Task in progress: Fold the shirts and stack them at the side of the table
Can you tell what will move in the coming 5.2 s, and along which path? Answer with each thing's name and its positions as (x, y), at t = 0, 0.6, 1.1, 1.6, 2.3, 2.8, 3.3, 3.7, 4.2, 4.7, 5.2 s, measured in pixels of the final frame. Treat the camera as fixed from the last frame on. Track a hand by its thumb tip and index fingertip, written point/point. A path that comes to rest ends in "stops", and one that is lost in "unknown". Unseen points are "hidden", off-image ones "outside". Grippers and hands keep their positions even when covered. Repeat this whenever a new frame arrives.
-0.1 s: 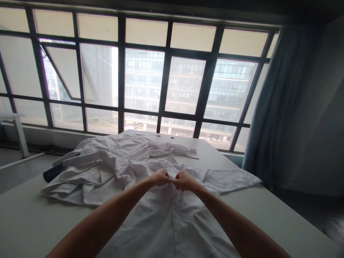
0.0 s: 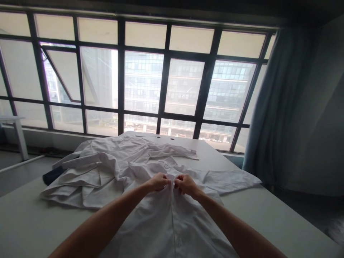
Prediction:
white button-up shirt: (172, 210) (173, 218) (173, 219) (172, 214) (173, 217) (173, 214) (169, 196) (168, 185) (168, 183) (169, 196) (169, 194)
right hand: (173, 183)/(174, 187) (174, 186)/(174, 189) (174, 189)/(172, 192) (170, 188)/(172, 191) (174, 186)/(175, 190) (183, 194)/(185, 185) (175, 167)/(170, 159) (178, 154)/(177, 153) (179, 155)/(179, 162) (178, 163)/(179, 162) (177, 164)/(185, 166)

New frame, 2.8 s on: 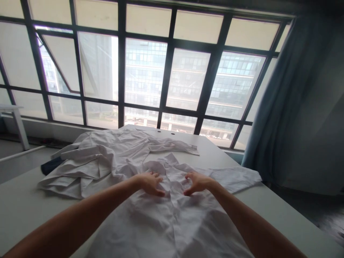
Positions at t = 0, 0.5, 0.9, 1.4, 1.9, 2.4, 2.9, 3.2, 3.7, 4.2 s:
white button-up shirt: (173, 206) (169, 189) (168, 178) (168, 176) (168, 188) stops
left hand: (166, 186)/(163, 178) (160, 163)/(159, 163) (157, 147)/(160, 146) (161, 141)/(164, 140) (163, 161)/(165, 162) (164, 154)/(162, 156) (163, 147)/(160, 152) (164, 150)/(162, 152) (162, 151)/(159, 156) (171, 157)/(173, 156)
right hand: (182, 187)/(185, 178) (175, 161)/(170, 153) (179, 148)/(178, 147) (180, 148)/(179, 155) (178, 157)/(180, 156) (177, 157)/(186, 160) (179, 149)/(182, 157) (180, 148)/(182, 156) (179, 155)/(182, 158) (179, 154)/(179, 155)

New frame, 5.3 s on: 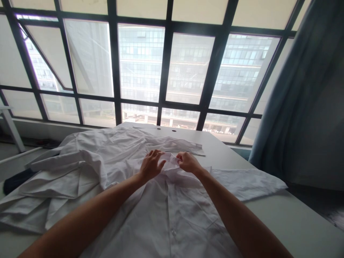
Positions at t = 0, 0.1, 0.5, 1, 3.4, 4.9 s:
white button-up shirt: (169, 208) (169, 207) (170, 208) (169, 206) (172, 218) (169, 227)
left hand: (165, 161)/(165, 156) (160, 159)/(161, 153) (157, 159)/(155, 162) (160, 161)/(156, 161) (89, 160)/(78, 165) (140, 171)/(135, 171)
right hand: (179, 162)/(176, 160) (181, 162)/(176, 161) (183, 163)/(178, 162) (186, 150)/(183, 151) (193, 201)/(194, 184) (191, 235)/(192, 219)

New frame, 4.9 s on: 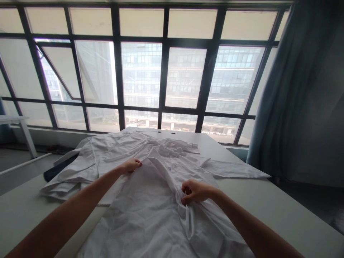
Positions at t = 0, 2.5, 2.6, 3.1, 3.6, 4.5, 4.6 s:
white button-up shirt: (168, 202) (173, 195) (173, 197) (171, 196) (170, 205) (167, 202) (166, 202)
right hand: (183, 205)/(185, 196) (212, 201)/(202, 196) (212, 207)/(204, 204) (201, 196)/(195, 185) (204, 184)/(201, 180) (204, 194)/(203, 184) (204, 195)/(202, 184)

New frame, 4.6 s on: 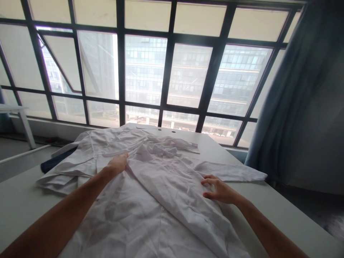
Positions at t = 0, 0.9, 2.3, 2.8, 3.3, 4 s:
white button-up shirt: (163, 200) (158, 194) (164, 193) (166, 193) (164, 194) (160, 199)
left hand: (124, 166)/(128, 159) (141, 150)/(139, 151) (145, 150)/(143, 150) unknown
right hand: (202, 196)/(201, 184) (194, 206)/(193, 196) (220, 246)/(202, 226) (234, 252)/(219, 239) (224, 250)/(216, 239) (179, 244)/(164, 201)

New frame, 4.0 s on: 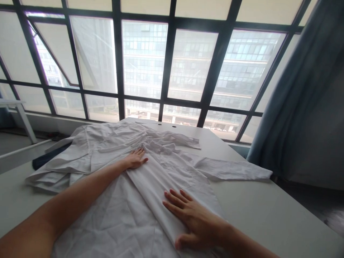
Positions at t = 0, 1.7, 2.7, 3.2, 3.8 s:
white button-up shirt: (159, 197) (152, 208) (157, 205) (156, 195) (160, 189)
right hand: (176, 253)/(161, 202) (177, 185)/(175, 181) (197, 175)/(195, 174) (189, 157)/(190, 153) (183, 157)/(186, 154)

